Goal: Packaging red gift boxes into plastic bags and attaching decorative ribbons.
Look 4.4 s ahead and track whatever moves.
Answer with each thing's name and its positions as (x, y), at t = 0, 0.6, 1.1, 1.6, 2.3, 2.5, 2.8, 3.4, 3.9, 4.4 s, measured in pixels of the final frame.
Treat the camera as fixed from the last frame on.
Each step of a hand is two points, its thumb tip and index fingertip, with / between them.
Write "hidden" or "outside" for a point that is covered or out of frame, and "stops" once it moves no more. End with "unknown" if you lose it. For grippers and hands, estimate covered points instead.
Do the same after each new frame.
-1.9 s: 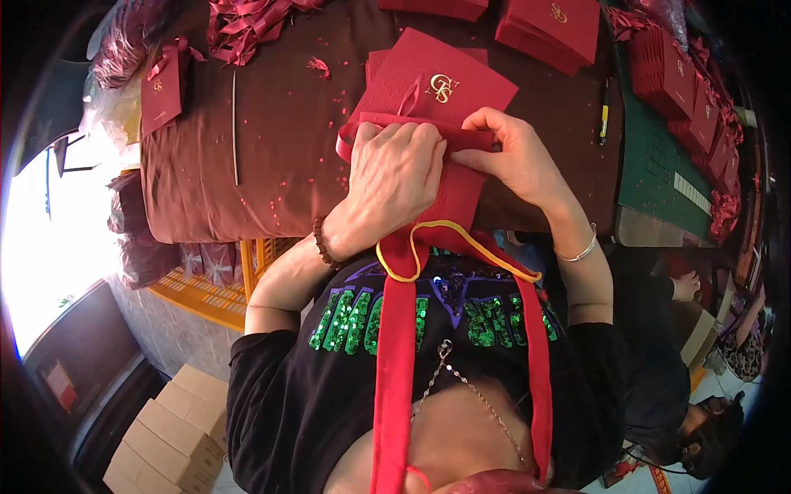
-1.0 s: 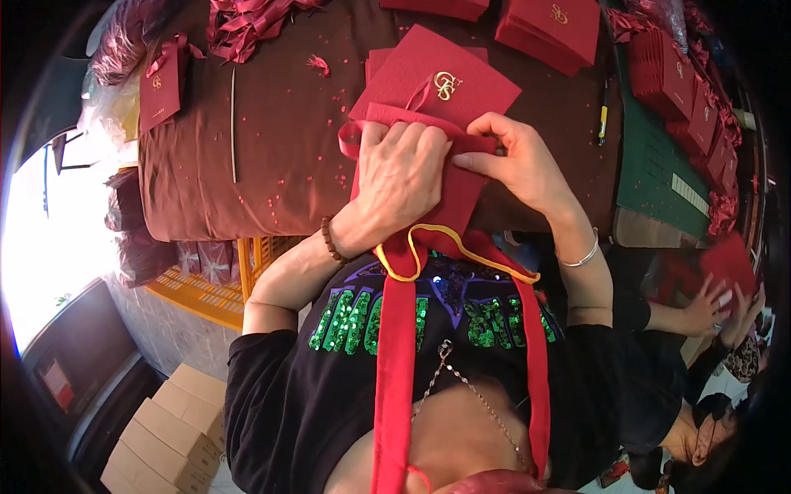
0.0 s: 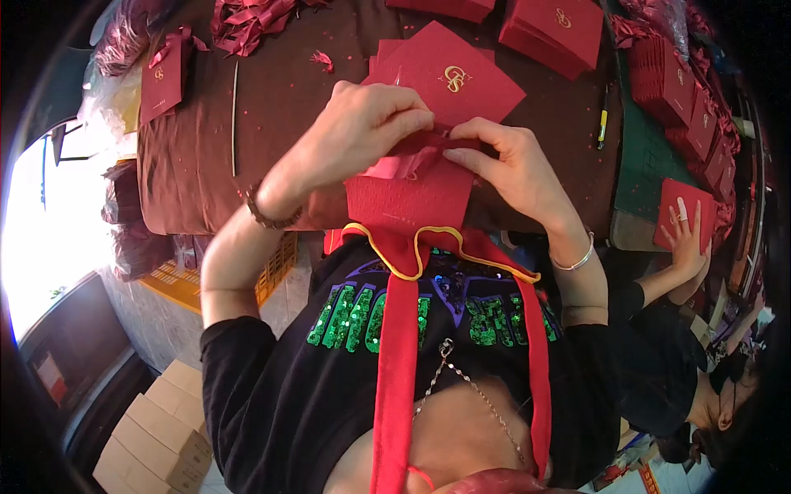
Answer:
red paper gift bag with gold logo: (414, 183) (407, 177) (402, 175) (402, 187) (454, 110) (454, 112) (447, 95) (454, 110) (461, 136) (467, 158)
pink satin ribbon: (393, 165) (381, 171) (413, 188) (439, 154) (425, 9) (451, 21) (447, 13) (436, 28) (455, 62) (460, 73)
pink satin ribbon: hidden hidden hidden hidden hidden hidden hidden hidden (309, 27) (351, 70)
left hand: (430, 123)/(422, 124) (434, 124)/(425, 136) (443, 75)/(434, 78) outside (403, 49)/(412, 40) (414, 55)/(417, 44) (419, 54)/(418, 40) (318, 2)/outside (349, 85)/(351, 69) (429, 138)/(434, 129)
right hand: (456, 157)/(451, 144) (440, 166)/(449, 125) (440, 169)/(447, 133) (461, 184)/(488, 142) (583, 83)/(581, 78) (490, 82)/(496, 52) (474, 70)/(485, 40) (461, 86)/(480, 69) (484, 118)/(502, 119) (484, 129)/(476, 116)

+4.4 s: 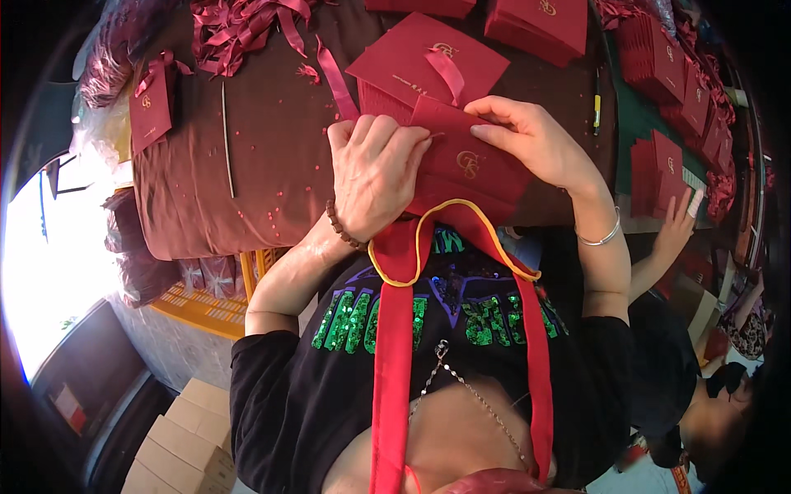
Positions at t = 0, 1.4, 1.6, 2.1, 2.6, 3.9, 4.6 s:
red paper gift bag with gold logo: (463, 161) (453, 190) (435, 194) (418, 207) (410, 208) (408, 182) (413, 178)
pink satin ribbon: (447, 74) (440, 103) (428, 108) (430, 117) (435, 121) hidden (368, 114)
pink satin ribbon: (336, 84) (333, 88) (332, 86) (333, 101) (337, 112) (360, 167) (308, 192)
left hand: (423, 145)/(427, 135) (431, 166)/(422, 158) (425, 160)/(421, 152) (409, 179)/(412, 170) (417, 184)/(407, 182) (378, 140)/(371, 147) (265, 237)/(266, 185)
right hand: (477, 130)/(467, 116) (470, 175)/(465, 156) (462, 183)/(458, 165) (448, 202)/(449, 189) (441, 207)/(437, 194) (452, 158)/(434, 135) (444, 151)/(444, 132)

